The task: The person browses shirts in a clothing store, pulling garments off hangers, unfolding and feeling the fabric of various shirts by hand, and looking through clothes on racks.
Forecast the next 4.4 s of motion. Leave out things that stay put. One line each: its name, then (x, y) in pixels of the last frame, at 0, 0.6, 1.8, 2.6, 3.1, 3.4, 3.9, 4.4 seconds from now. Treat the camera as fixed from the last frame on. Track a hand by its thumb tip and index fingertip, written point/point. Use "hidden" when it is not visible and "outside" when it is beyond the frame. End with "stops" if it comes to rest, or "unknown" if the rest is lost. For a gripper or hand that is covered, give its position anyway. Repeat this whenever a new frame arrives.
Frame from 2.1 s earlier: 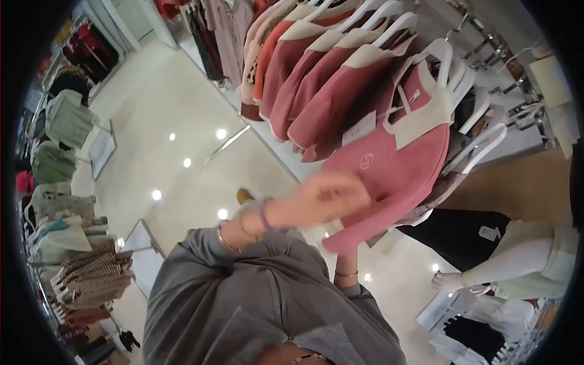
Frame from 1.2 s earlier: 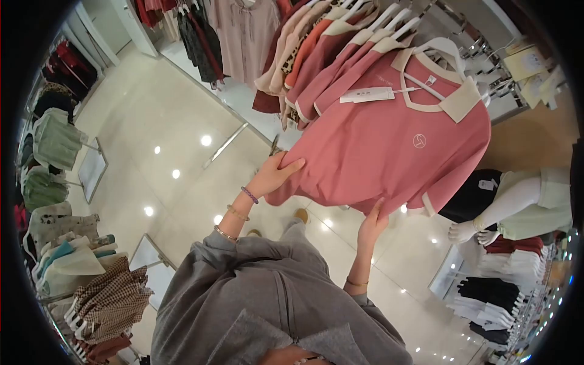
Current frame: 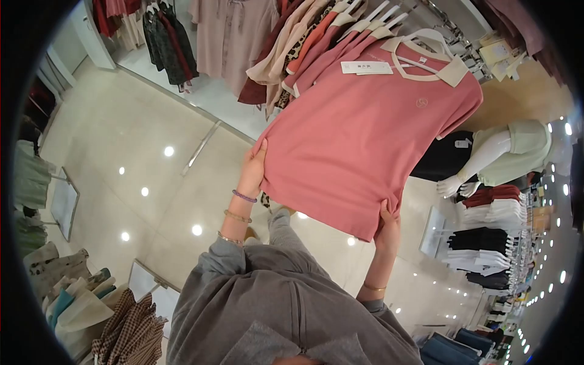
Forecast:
pink polo shirt with cream collar: (365, 137) (395, 97) (397, 63) (397, 63) hidden hidden hidden hidden
coral polo shirt with cream collar: (308, 46) (308, 46) (359, 50) (336, 27) (325, 37) (312, 33) (289, 43) (261, 31)
left hand: (266, 138)/(276, 140) (326, 164)/(324, 166) (385, 71)/(374, 77) (343, 34)/(341, 45) (285, 57)/(293, 70) (254, 55)/(275, 62) (202, 65)/(223, 62) (210, 46)/(219, 50)
right hand: (386, 200)/(385, 190) (331, 142)/(328, 149) (335, 69)/(343, 61) (330, 65)/(335, 64) (320, 74)/(319, 72) (316, 78)/(309, 75) (274, 88)/(280, 91) (277, 69)/(281, 73)

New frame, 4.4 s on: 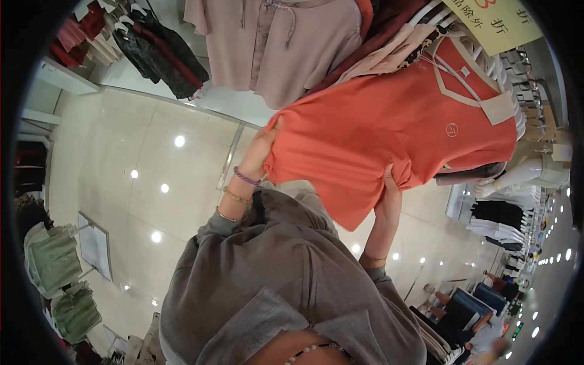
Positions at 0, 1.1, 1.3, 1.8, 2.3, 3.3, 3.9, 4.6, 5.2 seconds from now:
coral polo shirt with cream collar: (388, 132) (440, 116) (440, 114) (441, 121) stops
mauve tie-neck blouse: (274, 46) (274, 46) (274, 46) (274, 46) (231, 27) (270, 5) (292, 22) outside outside
peach button-up blouse: hidden hidden hidden hidden hidden outside (390, 47) (334, 27) (253, 28)
left hand: (279, 118)/(290, 116) (354, 136)/(351, 149) (340, 131)/(339, 143) (283, 129)/(288, 134) (236, 83)/(225, 56) outside outside outside (210, 57)/(218, 64)
right hand: (390, 165)/(384, 155) (416, 117)/(411, 114) (385, 116)/(387, 110) (349, 31)/(357, 18) (214, 80)/(226, 62) outside (437, 83)/(432, 63) (429, 40)/(426, 27) (326, 35)/(322, 34)

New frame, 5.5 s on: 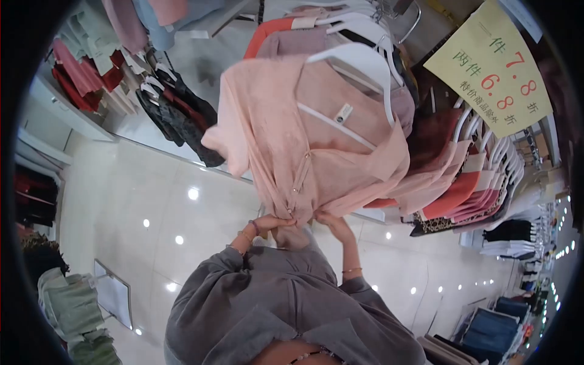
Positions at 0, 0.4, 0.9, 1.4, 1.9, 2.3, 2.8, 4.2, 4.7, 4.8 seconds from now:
peach button-up blouse: (306, 151) (312, 169) (302, 152) (300, 153) (293, 156) (298, 161) (293, 161) (298, 174) stops
left hand: (292, 218)/(294, 219) (242, 208)/(259, 209) (248, 208)/(261, 202) (259, 218)/(268, 217) (248, 228)/(255, 226) (242, 218)/(241, 214) (246, 225)/(249, 219) (261, 249)/(264, 238) (250, 224)/(268, 225) (248, 223)/(267, 226)
right hand: (316, 212)/(315, 215) (360, 228)/(354, 208) (303, 223)/(304, 211) (277, 232)/(281, 214) (283, 225)/(280, 207) (287, 217)/(281, 219) (286, 216)/(284, 222) (293, 240)/(280, 235) (300, 230)/(286, 225) (301, 225)/(289, 220)

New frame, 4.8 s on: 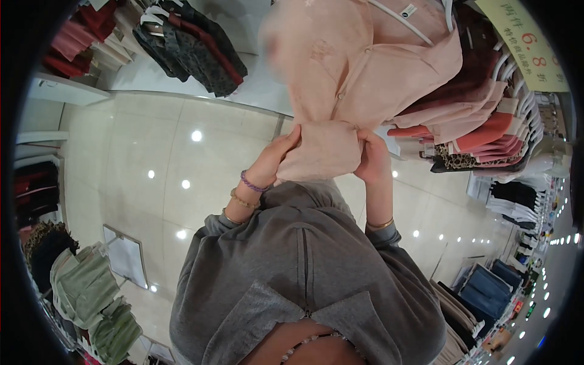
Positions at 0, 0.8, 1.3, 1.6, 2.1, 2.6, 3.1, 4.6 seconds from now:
mauve tie-neck blouse: hidden hidden hidden hidden outside outside (440, 15) (397, 54)
peach button-up blouse: (351, 73) (346, 69) (346, 73) (356, 73) (364, 79) (346, 42) (351, 25) (371, 12)
left hand: (297, 128)/(317, 134) (296, 140)/(298, 123) (296, 172)/(318, 154) (295, 119)/(291, 105) (310, 120)/(318, 115) (280, 91)/(284, 101) (351, 58)/(344, 58) outside
right hand: (356, 133)/(343, 126) (326, 172)/(322, 171) (347, 117)/(336, 111) (379, 118)/(359, 107) (420, 102)/(413, 94) (457, 41)/(464, 40) (465, 26)/(464, 30) (472, 48)/(475, 33)

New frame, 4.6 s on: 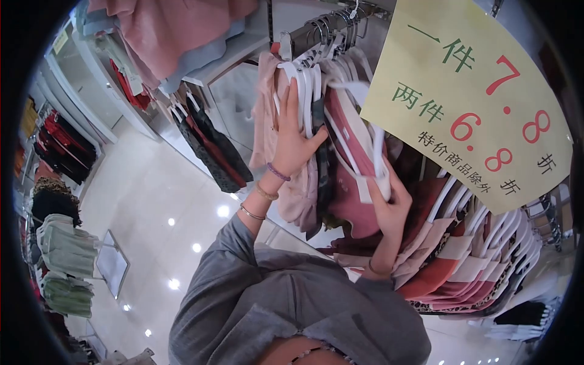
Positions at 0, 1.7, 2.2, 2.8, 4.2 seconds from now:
peach button-up blouse: (278, 155) (187, 138) stops
pink polo shirt with cream collar: (354, 178) (266, 182) (245, 194) (210, 194) (203, 202)
left hand: (323, 128)/(295, 79) (231, 239)/(239, 237) (196, 234)/(212, 244) (168, 242)/(179, 224) (146, 203)/(151, 203)
right hand: (372, 183)/(382, 159) (262, 257)/(262, 249) (257, 267)/(246, 260) (187, 256)/(191, 233) (249, 256)/(252, 246)

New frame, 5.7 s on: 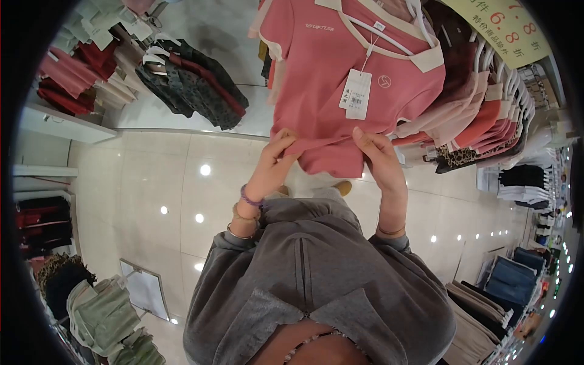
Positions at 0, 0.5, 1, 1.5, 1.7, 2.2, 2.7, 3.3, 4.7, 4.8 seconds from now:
pink polo shirt with cream collar: (342, 82) (337, 86) (337, 85) (344, 91) (339, 92) (338, 93) (331, 77) (347, 86) (331, 63) (333, 60)
left hand: (298, 153)/(304, 144) (282, 157)/(285, 154) (253, 142)/(262, 139) (295, 176)/(291, 152) (288, 161)/(283, 143) (306, 165)/(313, 152) (297, 168)/(291, 143) (300, 181)/(308, 174) (301, 314)/(306, 309) (278, 315)/(283, 310)
right hand: (359, 133)/(349, 143) (390, 133)/(377, 136) (423, 126)/(410, 120) (297, 194)/(290, 182) (344, 157)/(339, 153) (315, 151)/(304, 151) (300, 143)/(292, 138) (318, 187)/(297, 181) (340, 118)/(343, 115) (334, 120)/(337, 117)

